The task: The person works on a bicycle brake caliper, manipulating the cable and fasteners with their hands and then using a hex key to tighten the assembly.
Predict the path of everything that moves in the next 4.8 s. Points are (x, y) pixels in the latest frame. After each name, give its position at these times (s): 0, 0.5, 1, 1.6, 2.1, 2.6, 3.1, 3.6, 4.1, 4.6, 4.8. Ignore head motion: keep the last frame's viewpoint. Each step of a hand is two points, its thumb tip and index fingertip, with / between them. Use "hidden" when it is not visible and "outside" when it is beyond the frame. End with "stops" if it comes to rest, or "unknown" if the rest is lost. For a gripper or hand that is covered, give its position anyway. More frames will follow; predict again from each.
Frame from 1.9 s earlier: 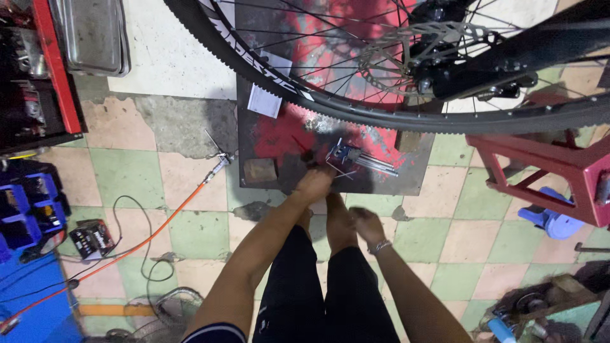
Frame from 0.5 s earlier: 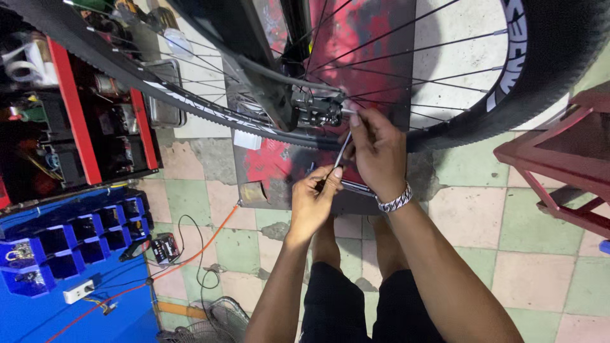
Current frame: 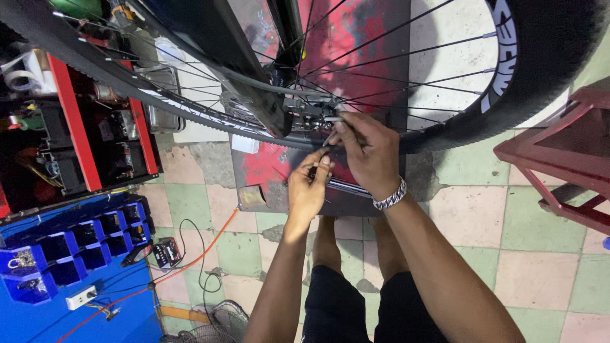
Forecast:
long silver hex key: (325, 146) (389, 128) (375, 125) (375, 127) (369, 133) (372, 131) (367, 129) (371, 126) (374, 128) (357, 144) (357, 141)
left hand: (326, 159)/(328, 152) (360, 126)/(370, 137) (345, 118)/(358, 123) (335, 120)/(348, 113) (360, 130)/(369, 136) (355, 124)/(366, 128) (351, 121)/(361, 128) (347, 118)/(358, 126) (362, 122)/(371, 131) (339, 133)/(349, 143) (338, 131)/(347, 140)
right hand: (343, 122)/(339, 118) (423, 128)/(413, 130) (404, 132)/(399, 123) (411, 132)/(399, 128) (396, 142)/(391, 140) (410, 146)/(402, 144) (398, 137)/(394, 136) (396, 148)/(399, 133) (409, 136)/(408, 134) (379, 156)/(380, 145) (382, 151)/(380, 140)

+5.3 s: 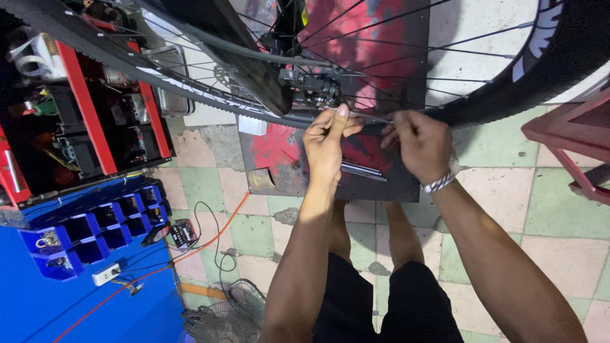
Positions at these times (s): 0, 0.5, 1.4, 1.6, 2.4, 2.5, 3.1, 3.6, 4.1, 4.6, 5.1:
long silver hex key: (362, 115) (364, 114) (367, 116) (368, 116) (381, 126) (384, 137) (326, 136) (329, 123) (321, 129) (325, 119) (320, 131)
left hand: (342, 108)/(352, 113) (342, 108)/(349, 113) (347, 113)/(354, 116) (346, 112)/(353, 115) (377, 128)/(379, 132) (379, 140)/(381, 138) (326, 141)/(324, 132) (331, 128)/(331, 119) (319, 135)/(320, 125) (330, 121)/(330, 116) (317, 139)/(316, 131)
right hand: (396, 115)/(388, 122) (389, 123)/(388, 120) (401, 109)/(391, 132) (404, 114)/(388, 124) (415, 126)/(404, 122) (420, 127)/(410, 123) (339, 120)/(338, 115) (342, 114)/(345, 106) (334, 118)/(333, 117) (334, 114)/(336, 111) (331, 115)/(322, 117)

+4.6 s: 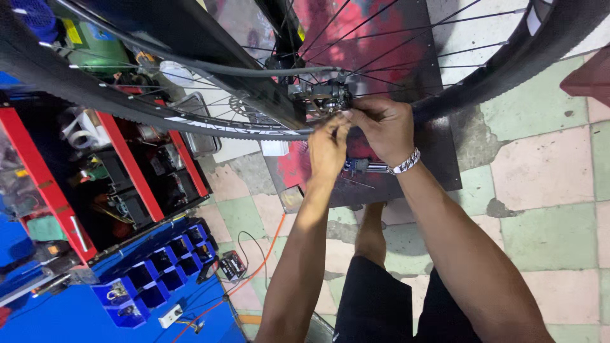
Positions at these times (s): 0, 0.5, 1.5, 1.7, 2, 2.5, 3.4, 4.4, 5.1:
long silver hex key: (340, 120) (338, 132) (339, 148) (342, 144) (341, 136) (354, 146) (343, 107) (350, 127) (349, 129)
left hand: (346, 121)/(345, 116) (337, 141)/(335, 134) (346, 153)/(343, 165) (346, 156)/(343, 173) (346, 151)/(351, 165) (353, 166)/(353, 178) (346, 116)/(347, 113) (350, 152)/(352, 153) (355, 159)/(356, 148)
right hand: (348, 112)/(349, 109) (345, 114)/(337, 118) (345, 122)/(340, 137) (344, 118)/(339, 140) (339, 112)/(336, 135) (355, 114)/(349, 115) (355, 99)/(353, 93) (351, 98)/(348, 102) (342, 92)/(340, 112)

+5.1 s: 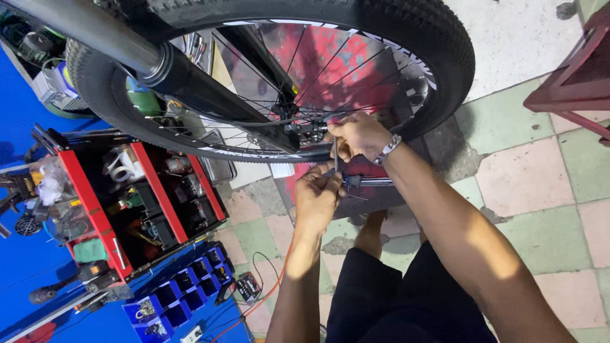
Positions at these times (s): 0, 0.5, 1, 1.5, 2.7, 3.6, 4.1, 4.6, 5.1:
left hand: (340, 175)/(341, 166) (344, 177)/(345, 179) (336, 153)/(333, 150) (337, 159)/(339, 158) (337, 162)/(338, 183) (338, 170)/(336, 168) (338, 149)/(336, 146) (338, 169)/(339, 166) (334, 160)/(339, 165)
right hand: (329, 125)/(329, 140) (339, 130)/(339, 141) (333, 134)/(333, 133) (334, 132)/(335, 135) (328, 124)/(329, 139) (336, 145)/(332, 150) (334, 146)/(334, 147) (335, 144)/(334, 153) (332, 144)/(330, 151)

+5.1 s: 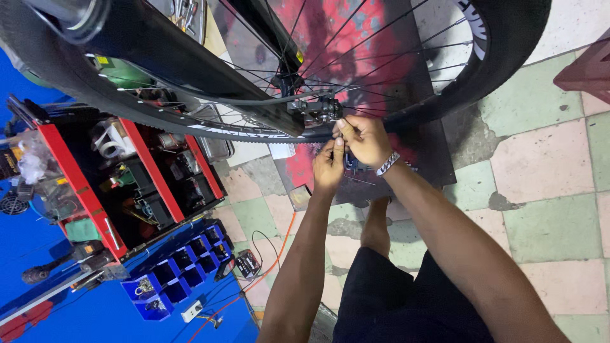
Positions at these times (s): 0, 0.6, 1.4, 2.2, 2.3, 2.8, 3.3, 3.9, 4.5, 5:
long silver hex key: (338, 135) (340, 134) (348, 140) (346, 116) (346, 116) (342, 116) (341, 112) (344, 123) hidden hidden
hex key set in blue holder: (356, 166) (356, 166) (356, 166) (356, 166) (356, 166) (356, 166) (356, 166) (356, 166) (356, 166) (337, 169)
small thin hex key: (361, 182) (361, 182) (361, 182) (361, 182) (361, 182) (361, 182) (361, 182) (361, 182) (361, 182) (355, 193)
left hand: (340, 140)/(345, 146) (342, 139)/(344, 150) (346, 149)/(346, 143) (345, 130)/(348, 128) (346, 127)/(347, 123) (344, 125)/(346, 118) (345, 115)/(349, 120) (335, 148)/(342, 157) (355, 173)/(350, 179) (353, 170)/(347, 175)
right hand: (339, 122)/(337, 131) (338, 120)/(339, 132) (352, 121)/(348, 122) (350, 104)/(347, 105) (351, 103)/(347, 104) (347, 105)/(345, 103) (340, 99)/(347, 102) (355, 89)/(353, 97) (384, 176)/(389, 158) (372, 169)/(374, 151)

